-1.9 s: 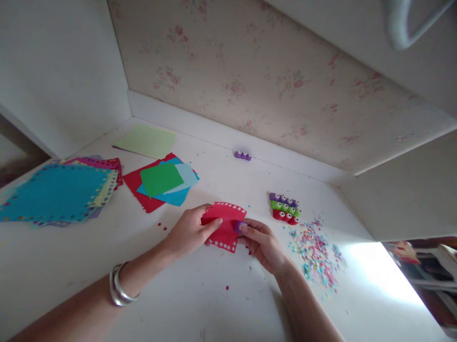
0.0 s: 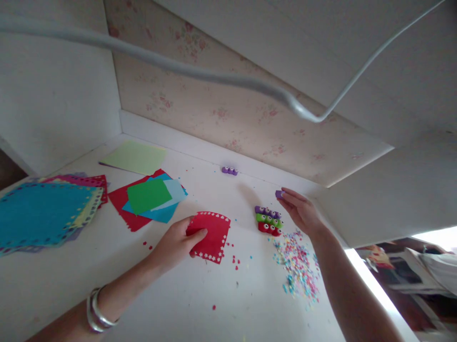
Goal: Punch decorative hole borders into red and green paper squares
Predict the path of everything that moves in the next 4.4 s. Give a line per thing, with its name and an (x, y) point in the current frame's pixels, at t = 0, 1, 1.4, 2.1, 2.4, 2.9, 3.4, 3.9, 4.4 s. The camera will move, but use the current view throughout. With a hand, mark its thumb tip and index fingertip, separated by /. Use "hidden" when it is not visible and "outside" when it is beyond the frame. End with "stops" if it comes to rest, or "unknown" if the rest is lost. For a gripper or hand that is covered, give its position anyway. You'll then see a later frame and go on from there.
purple one-eyed craft punch: (279, 195) (273, 209) stops
purple one-eyed craft punch: (235, 172) (235, 172) (233, 172) (233, 212) (229, 233) (230, 231) (230, 232) (227, 240) (228, 239)
right hand: (284, 195)/(282, 190) (270, 186)/(267, 187) (237, 176)/(231, 168) (239, 213)/(234, 209) (237, 236)/(234, 227) (233, 238)/(233, 227) (233, 238)/(233, 228) (230, 243)/(226, 235) (231, 242)/(228, 234)

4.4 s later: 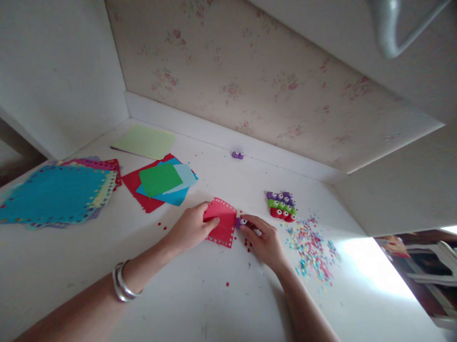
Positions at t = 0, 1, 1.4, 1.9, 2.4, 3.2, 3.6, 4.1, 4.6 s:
purple one-eyed craft punch: (241, 222) (238, 224) (236, 225) (237, 226) (235, 226) (240, 226) (242, 227) (288, 187) (286, 191)
left hand: (218, 218)/(218, 213) (217, 222)/(218, 208) (217, 222)/(218, 207) (218, 223)/(218, 208) (217, 222)/(219, 208) (215, 218)/(215, 204) stops
right hand: (243, 225)/(240, 218) (245, 223)/(237, 220) (241, 224)/(236, 223) (240, 213)/(238, 213) (237, 215)/(229, 207) (251, 217)/(242, 206) (246, 228)/(241, 224) (293, 187)/(285, 184) (289, 191)/(280, 186)

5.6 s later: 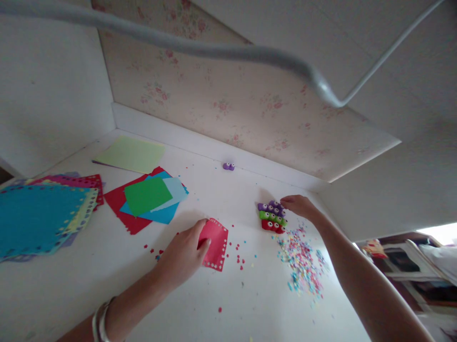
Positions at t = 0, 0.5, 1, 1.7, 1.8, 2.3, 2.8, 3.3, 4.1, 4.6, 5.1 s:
red paper square with punched border: (213, 244) (213, 243) (213, 244) (212, 235) (212, 236) (211, 229) (211, 231) (210, 234) (212, 241) stops
purple one-eyed craft punch: (231, 167) (231, 167) (231, 167) (232, 167) (232, 170) (236, 211) (233, 222) (231, 225) (227, 233) stops
left hand: (206, 236)/(208, 221) (206, 237)/(209, 221) (206, 237)/(208, 222) (209, 228)/(204, 230) (209, 228)/(205, 229) (208, 225)/(211, 222) (210, 227)/(211, 225) (210, 230)/(211, 228) (213, 241)/(210, 216) (214, 248)/(214, 229) (215, 249)/(215, 231)
right hand: (284, 201)/(281, 205) (277, 200)/(273, 200) (276, 203)/(273, 203) (234, 168)/(229, 163) (233, 169)/(229, 168) (239, 211)/(237, 209) (236, 224)/(233, 220) (233, 227)/(232, 220) (230, 228)/(225, 226) (227, 229)/(224, 227) (226, 228)/(221, 228)

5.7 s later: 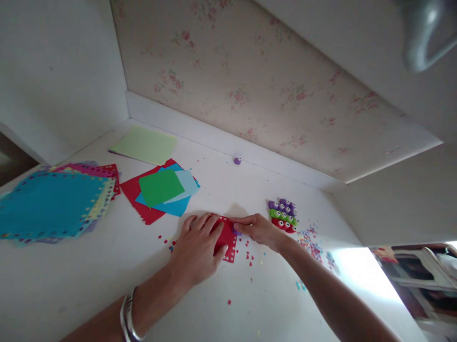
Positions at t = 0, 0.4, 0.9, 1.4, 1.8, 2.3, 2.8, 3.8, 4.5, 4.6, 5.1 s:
purple one-eyed craft punch: (236, 230) (240, 232) (249, 235) (250, 233) (274, 206) (281, 199) stops
purple one-eyed craft punch: (237, 161) (237, 161) (237, 161) (237, 161) (237, 161) (237, 161) (237, 161) (249, 223) (248, 227) (246, 227) (243, 231)
left hand: (225, 243)/(226, 225) (225, 244)/(225, 226) (224, 242)/(226, 226) (224, 242)/(226, 226) (223, 242)/(225, 225) (223, 242)/(225, 224) (217, 233)/(216, 214) (223, 228)/(219, 214) (222, 230)/(220, 216) (222, 230)/(220, 216) (223, 236)/(223, 219)
right hand: (233, 226)/(227, 222) (242, 230)/(236, 221) (252, 238)/(247, 232) (255, 239)/(252, 232) (279, 211)/(276, 206) (287, 201)/(280, 199) (246, 169)/(241, 159) (253, 228)/(251, 219) (251, 232)/(247, 222) (250, 231)/(246, 221) (246, 238)/(243, 225)

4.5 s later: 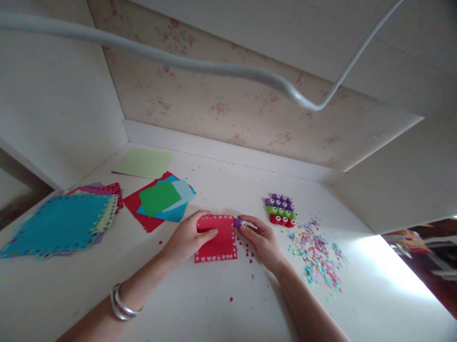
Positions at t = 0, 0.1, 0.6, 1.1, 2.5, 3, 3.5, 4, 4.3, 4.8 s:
red paper square with punched border: (216, 238) (215, 239) (215, 243) (214, 245) (218, 251) (218, 252) (217, 252) (217, 243) stops
purple one-eyed craft punch: (239, 223) (238, 224) (235, 228) (237, 228) (233, 241) (231, 243) (232, 243) (240, 249) (244, 250) (261, 230)
left hand: (215, 228)/(213, 217) (215, 229)/(213, 216) (216, 234)/(217, 219) (218, 230)/(221, 228) (224, 256)/(225, 239) (224, 256)/(224, 239) (225, 254)/(225, 238) (222, 253)/(224, 239) (221, 247)/(221, 234) (216, 239)/(216, 228)
right hand: (242, 227)/(240, 219) (241, 227)/(239, 219) (238, 233)/(236, 223) (238, 238)/(240, 217) (241, 240)/(234, 239) (242, 233)/(237, 230) (231, 233)/(223, 225) (241, 236)/(233, 224) (246, 245)/(246, 242) (268, 227)/(261, 231)

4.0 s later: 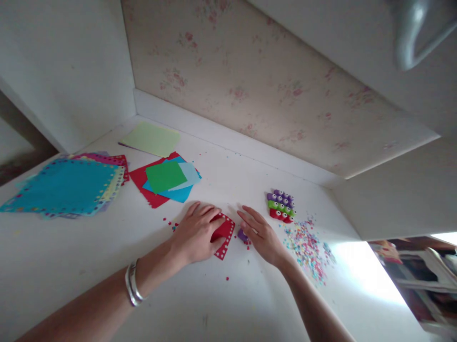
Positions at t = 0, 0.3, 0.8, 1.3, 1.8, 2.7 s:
purple one-eyed craft punch: (243, 236) (246, 237) (266, 220) (274, 188) (277, 190) (285, 195)
left hand: (225, 237)/(228, 224) (224, 231)/(225, 220) (220, 223)/(220, 213) (219, 223)/(221, 211) (217, 217)/(221, 209) (213, 219)/(218, 206)
right hand: (244, 224)/(237, 212) (249, 233)/(248, 230) (273, 219)/(265, 222) (277, 188)/(271, 190) (276, 187)/(270, 183) (243, 225)/(236, 227)

